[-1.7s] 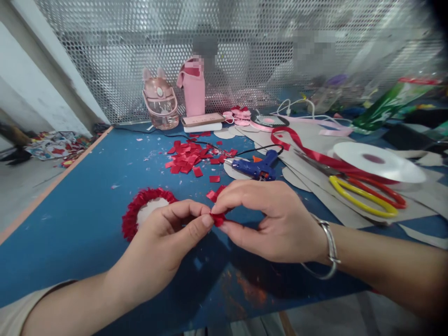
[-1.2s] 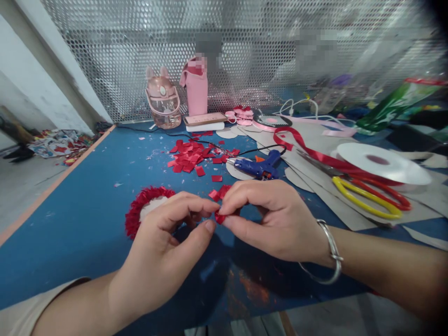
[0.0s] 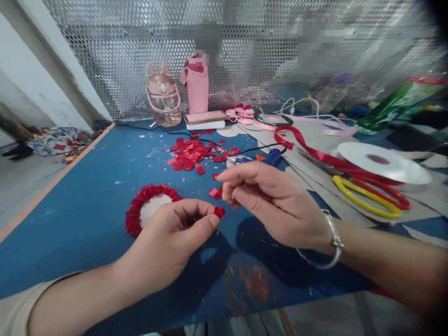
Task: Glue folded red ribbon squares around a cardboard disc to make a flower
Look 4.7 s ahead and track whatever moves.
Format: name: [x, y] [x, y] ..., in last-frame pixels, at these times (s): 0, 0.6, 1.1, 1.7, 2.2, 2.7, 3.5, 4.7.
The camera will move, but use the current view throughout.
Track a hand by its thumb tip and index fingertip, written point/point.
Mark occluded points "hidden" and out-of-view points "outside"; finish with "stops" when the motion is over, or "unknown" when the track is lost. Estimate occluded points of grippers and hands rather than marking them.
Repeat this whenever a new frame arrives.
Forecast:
folded red ribbon petal: [220, 212] [147, 194] [144, 206] [153, 211] [163, 217] [204, 209] [187, 213] hidden
cardboard disc with red ribbon petals: [153, 210] [153, 210] [153, 210] [153, 210] [153, 210] [164, 200] [171, 196] [172, 193]
blue hot glue gun: [260, 161] [260, 161] [253, 163] [246, 165] [251, 161] stops
left hand: [223, 214]/[216, 229] [147, 197]/[149, 204] [135, 207]/[143, 205] [171, 205]/[168, 220] [164, 215]/[163, 232] [173, 221]/[185, 197] [164, 228]/[192, 219] [175, 219]/[185, 192]
right hand: [235, 197]/[217, 187] [287, 138]/[270, 145] unknown

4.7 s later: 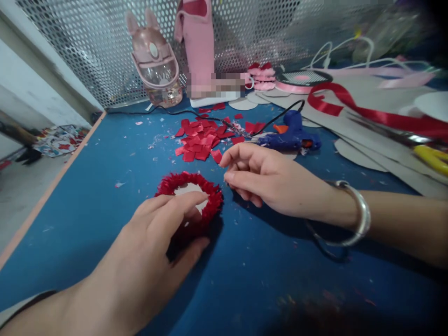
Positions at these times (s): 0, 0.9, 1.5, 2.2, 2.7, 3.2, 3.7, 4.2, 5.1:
cardboard disc with red ribbon petals: [189, 199] [192, 199] [220, 191] [212, 182] [177, 181] [142, 260] [202, 331] hidden hidden
scissors with yellow and red handles: [417, 146] [417, 146] [417, 146] [417, 146] [394, 138] [422, 161] [316, 212] [293, 213] [310, 228]
right hand: [226, 176]/[225, 170] [228, 186]/[221, 178] [235, 176]/[224, 153] [228, 180]/[231, 184] outside/[427, 157] outside unknown

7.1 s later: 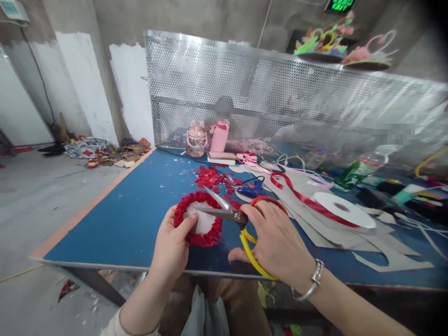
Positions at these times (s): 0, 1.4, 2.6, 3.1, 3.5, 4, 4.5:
cardboard disc with red ribbon petals: [199, 218] [206, 226] [208, 226] [197, 207] [206, 206] stops
scissors with yellow and red handles: [241, 219] [238, 213] [237, 192] [239, 199] [243, 196] [247, 197] [248, 201]
left hand: [201, 211]/[191, 203] [205, 216]/[195, 207] [210, 217]/[203, 204] [205, 207]/[200, 198] [202, 202]/[203, 197] [205, 206]/[206, 200] [205, 208]/[207, 202]
right hand: [228, 246]/[241, 211] [246, 213]/[238, 206] [224, 202]/[224, 192] [224, 198]/[213, 194] [224, 196]/[214, 190] [226, 196]/[217, 190] [227, 198]/[217, 193]

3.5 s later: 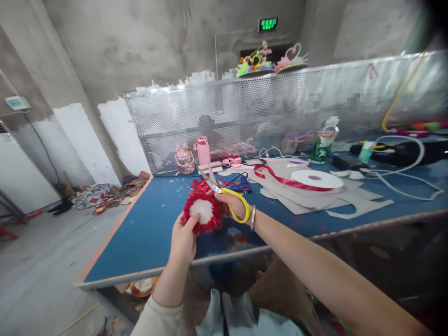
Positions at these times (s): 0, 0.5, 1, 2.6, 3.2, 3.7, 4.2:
cardboard disc with red ribbon petals: [202, 211] [203, 213] [204, 212] [181, 208] stops
blue hot glue gun: [238, 186] [238, 186] [238, 186] [238, 186] [237, 191] [245, 178] [246, 177]
scissors with yellow and red handles: [222, 192] [223, 192] [224, 194] [289, 199] [287, 202] stops
left hand: [193, 206]/[195, 203] [196, 208]/[198, 204] [196, 209]/[199, 205] [221, 218]/[226, 215] [215, 228]/[221, 209] [213, 227]/[219, 208] [225, 206]/[227, 202]
right hand: [209, 197]/[203, 195] [210, 196]/[204, 194] [210, 197]/[204, 196] [282, 183]/[274, 179] [245, 186]/[234, 187] [248, 185]/[240, 178] [245, 183]/[246, 187]

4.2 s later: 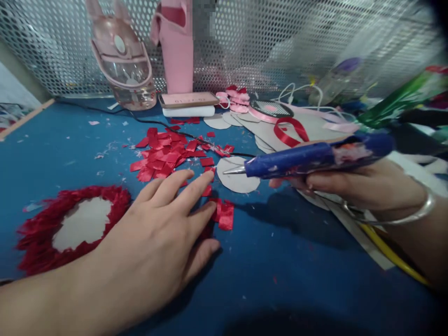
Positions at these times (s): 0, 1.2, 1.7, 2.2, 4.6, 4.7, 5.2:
blue hot glue gun: [311, 159] hidden hidden [279, 212] [252, 154] stops
red ribbon square: hidden hidden [190, 229] [191, 229] [183, 238] [184, 235] [193, 320]

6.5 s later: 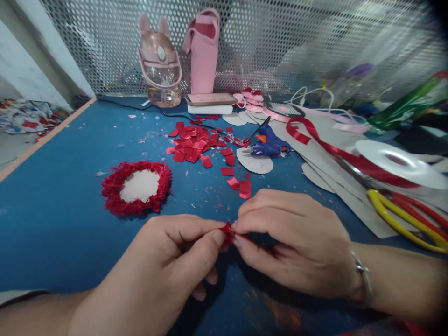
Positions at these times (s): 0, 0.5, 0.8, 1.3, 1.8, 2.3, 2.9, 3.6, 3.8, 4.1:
red ribbon square: [228, 232] [224, 232] [228, 228] [239, 229] [233, 236] [239, 236] [238, 241] [239, 230] [236, 232] [233, 235]
left hand: [227, 233]/[227, 273] [230, 239]/[225, 191] [216, 230]/[219, 196] [241, 242]/[235, 226] [235, 234]/[231, 242] [244, 238]/[239, 241] [246, 246]/[237, 241] [230, 233]/[235, 219] [224, 234]/[241, 231] [225, 234]/[235, 244]
right hand: [236, 227]/[236, 237] [236, 227]/[233, 236] [238, 221]/[239, 231] [243, 221]/[245, 227] [234, 231]/[241, 236] [250, 226]/[247, 222] [246, 238]/[237, 246] [245, 229]/[243, 240] [242, 228]/[241, 241] [240, 231]/[237, 241]

